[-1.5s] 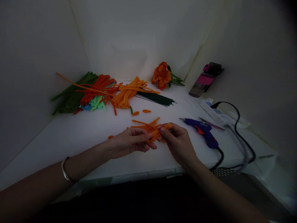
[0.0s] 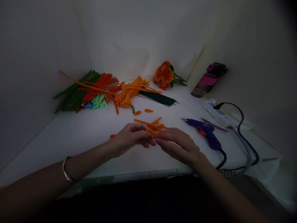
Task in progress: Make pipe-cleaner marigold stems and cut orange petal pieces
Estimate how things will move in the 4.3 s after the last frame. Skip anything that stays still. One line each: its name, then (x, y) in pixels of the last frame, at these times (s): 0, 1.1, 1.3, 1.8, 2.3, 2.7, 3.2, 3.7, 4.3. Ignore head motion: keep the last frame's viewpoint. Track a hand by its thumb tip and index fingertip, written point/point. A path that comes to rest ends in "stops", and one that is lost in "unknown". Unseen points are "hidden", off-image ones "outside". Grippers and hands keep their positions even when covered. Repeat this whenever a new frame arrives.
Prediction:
orange pipe cleaner piece: (154, 135) (157, 133) (154, 133) (151, 141) (152, 139) (157, 134) (156, 132) (157, 135) (152, 141)
left hand: (153, 134)/(153, 137) (155, 136)/(154, 137) (153, 135)/(154, 135) (150, 140)/(151, 144) (152, 138)/(149, 140) (150, 142)/(152, 147) (155, 132)/(152, 132) (156, 133)/(153, 138) (156, 134)/(151, 142)
right hand: (161, 145)/(154, 143) (157, 138)/(157, 132) (160, 139)/(157, 138) (159, 150)/(154, 151) (159, 145)/(152, 144) (154, 138)/(156, 139) (158, 132)/(156, 132) (159, 132)/(160, 130) (157, 141)/(153, 141)

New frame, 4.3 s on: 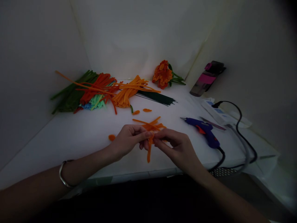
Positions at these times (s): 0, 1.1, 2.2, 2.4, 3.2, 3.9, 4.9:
orange pipe cleaner piece: (150, 141) (152, 142) (151, 138) (151, 136) (153, 133) (152, 129) (155, 136)
left hand: (154, 134)/(149, 141) (153, 133)/(151, 141) (156, 139)/(152, 144) (155, 137)/(152, 142) (154, 134)/(152, 140) (149, 123)/(154, 132) (155, 138)/(152, 141)
right hand: (155, 141)/(151, 141) (157, 138)/(157, 137) (155, 132)/(155, 136) (157, 129)/(157, 134) (158, 129)/(156, 130) (159, 127)/(157, 128) (157, 131)/(157, 132)

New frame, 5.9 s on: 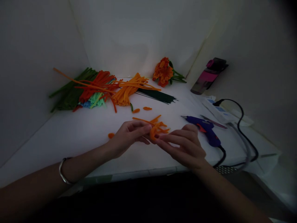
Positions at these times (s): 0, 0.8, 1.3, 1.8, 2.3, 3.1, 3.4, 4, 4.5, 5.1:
orange pipe cleaner piece: (154, 132) (153, 133) (156, 131) (155, 138) (151, 139) (154, 137) (153, 136) (152, 135) (155, 135) (157, 145)
left hand: (152, 127)/(154, 129) (156, 138)/(152, 144) (155, 135)/(154, 141) (154, 141)/(150, 146) (151, 142)/(147, 148) (151, 143)/(152, 142) (154, 139)/(150, 147) (153, 139)/(155, 136) (149, 139)/(155, 137) (149, 147)/(153, 148)
right hand: (161, 137)/(158, 143) (155, 135)/(155, 133) (155, 136)/(153, 135) (155, 134)/(155, 136) (153, 141)/(152, 139) (153, 138)/(156, 143) (154, 137)/(157, 142) (156, 133)/(160, 139) (157, 129)/(159, 147) (156, 142)/(167, 151)

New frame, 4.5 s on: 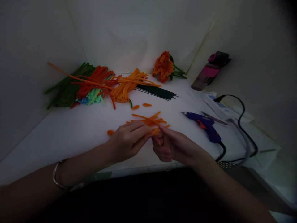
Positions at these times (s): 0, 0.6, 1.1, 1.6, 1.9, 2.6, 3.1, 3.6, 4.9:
orange pipe cleaner piece: (155, 132) (157, 142) (150, 140) (153, 138) (152, 134) (153, 134) (151, 132) (152, 133) (157, 138)
left hand: (149, 136)/(155, 134) (149, 143)/(153, 145) (156, 142)/(153, 152) (155, 132)/(150, 144) (152, 137)/(157, 134) (153, 134)/(147, 144) (148, 122)/(148, 135) (152, 130)/(145, 138) (155, 140)/(158, 139)
right hand: (157, 125)/(159, 143) (156, 138)/(167, 147) (155, 140)/(163, 152) (155, 140)/(158, 149) (155, 133)/(162, 145) (154, 137)/(159, 148) (156, 138)/(162, 149) (154, 134)/(156, 145) (161, 131)/(165, 144)

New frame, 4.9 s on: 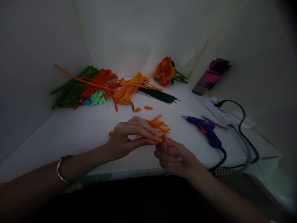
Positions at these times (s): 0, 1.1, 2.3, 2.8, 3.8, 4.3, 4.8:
orange pipe cleaner piece: (158, 141) (152, 130) (149, 135) (117, 136) (117, 133) stops
orange pipe cleaner piece: (145, 120) (145, 120) (145, 120) (149, 116) (150, 134) (153, 135) (155, 136)
left hand: (156, 143)/(160, 141) (154, 133)/(151, 138) (148, 130)/(138, 140) (119, 129)/(110, 131) (149, 125)/(144, 134) (154, 144)/(147, 155) (155, 149)/(145, 146)
right hand: (162, 135)/(166, 147) (155, 133)/(153, 144) (154, 133)/(154, 140) (163, 126)/(156, 124) (162, 131)/(158, 131) (155, 133)/(152, 136) (159, 127)/(158, 131)

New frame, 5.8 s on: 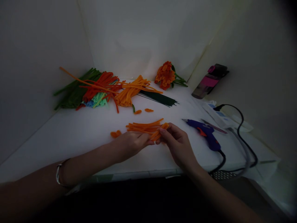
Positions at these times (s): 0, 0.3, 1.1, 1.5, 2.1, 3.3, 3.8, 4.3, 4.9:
left hand: (154, 142)/(147, 145) (152, 140)/(146, 146) (155, 137)/(152, 142) (150, 139)/(153, 141) (151, 140)/(154, 141) (149, 141)/(153, 148) (158, 137)/(157, 139) (151, 134)/(153, 138) (153, 137)/(155, 142)
right hand: (160, 129)/(159, 132) (161, 129)/(160, 132) (159, 145)/(153, 144) (154, 146)/(151, 146) (156, 139)/(158, 135) (156, 136)/(157, 135) (166, 144)/(162, 145) (156, 139)/(157, 137) (158, 139)/(153, 138)

